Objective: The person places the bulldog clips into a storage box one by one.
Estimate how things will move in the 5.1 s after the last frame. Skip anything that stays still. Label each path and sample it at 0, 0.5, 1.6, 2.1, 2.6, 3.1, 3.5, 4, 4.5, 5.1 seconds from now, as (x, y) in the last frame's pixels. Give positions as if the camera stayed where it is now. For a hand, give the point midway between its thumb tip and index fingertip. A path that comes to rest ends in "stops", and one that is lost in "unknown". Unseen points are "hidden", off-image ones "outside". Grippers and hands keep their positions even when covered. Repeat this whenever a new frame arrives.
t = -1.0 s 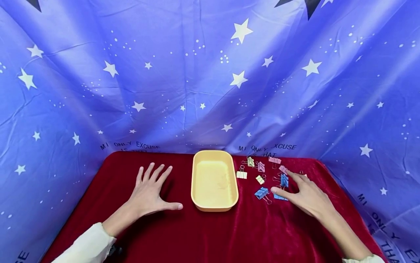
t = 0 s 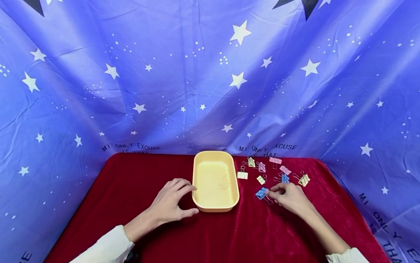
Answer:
blue bulldog clip: (262, 194) (263, 193) (263, 192) (259, 184) (251, 174) (249, 171) (245, 165) (238, 160) (225, 158) (210, 161)
left hand: (202, 201) (204, 209) stops
right hand: (274, 194) (276, 191) (277, 189) (273, 182) (266, 173) (265, 171) (260, 166) (250, 159) (238, 157) (222, 157)

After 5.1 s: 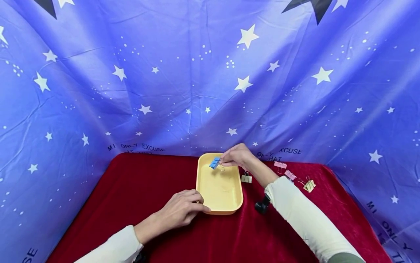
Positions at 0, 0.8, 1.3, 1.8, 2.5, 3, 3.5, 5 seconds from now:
blue bulldog clip: (215, 163) (222, 169) stops
yellow bulldog clip: (246, 178) (246, 178) (246, 178) (246, 178) (246, 179) (247, 177) (248, 175) (241, 154)
right hand: (226, 160) (234, 158) (245, 158) (251, 168) (251, 172) (257, 172) (260, 171) (255, 152)

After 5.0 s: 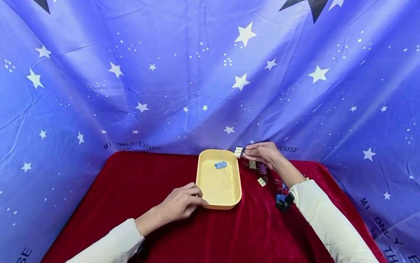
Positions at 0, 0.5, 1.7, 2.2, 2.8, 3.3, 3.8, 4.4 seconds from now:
yellow bulldog clip: (238, 152) (227, 152) (212, 161) (212, 171) stops
right hand: (252, 151) (240, 151) (221, 156) (228, 157) (238, 155) (248, 158) (259, 164) (269, 171)

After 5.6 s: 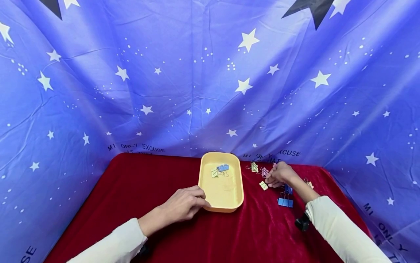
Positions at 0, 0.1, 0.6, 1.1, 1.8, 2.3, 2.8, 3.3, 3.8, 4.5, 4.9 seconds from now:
small yellow bulldog clip: (264, 186) (264, 185) (261, 181) (257, 173) (252, 164) (245, 162) (238, 162) (230, 164) (228, 169) (230, 184) (230, 184)
right hand: (273, 182) (273, 182) (271, 178) (269, 171) (263, 161) (255, 159) (248, 158) (239, 161) (236, 165) (249, 163) (259, 165)

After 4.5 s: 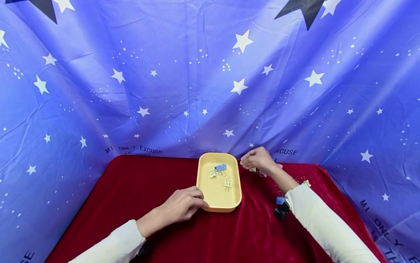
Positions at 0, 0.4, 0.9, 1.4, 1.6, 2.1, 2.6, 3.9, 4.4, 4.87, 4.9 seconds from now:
blue bulldog clip: (281, 200) (281, 200) (281, 200) (281, 200) (281, 200) (281, 200) (283, 202) (264, 186) (257, 176) (246, 170) (245, 169)
right hand: (247, 163) (257, 165) (268, 173) (277, 184) (281, 185) (289, 187) (289, 193) (279, 181) (272, 171) (260, 165) (259, 165)

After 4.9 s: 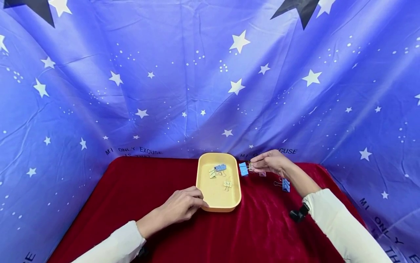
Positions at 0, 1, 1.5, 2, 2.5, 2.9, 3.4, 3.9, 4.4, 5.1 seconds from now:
blue bulldog clip: (243, 169) (226, 170) (222, 171) (222, 175) stops
blue bulldog clip: (285, 185) (285, 185) (285, 185) (285, 185) (285, 185) (285, 185) (285, 185) (285, 185) (287, 188) (278, 189)
right hand: (259, 164) (238, 163) (235, 164) (240, 164) (250, 166) (261, 168) (276, 171) (286, 175) (289, 179) (282, 181)

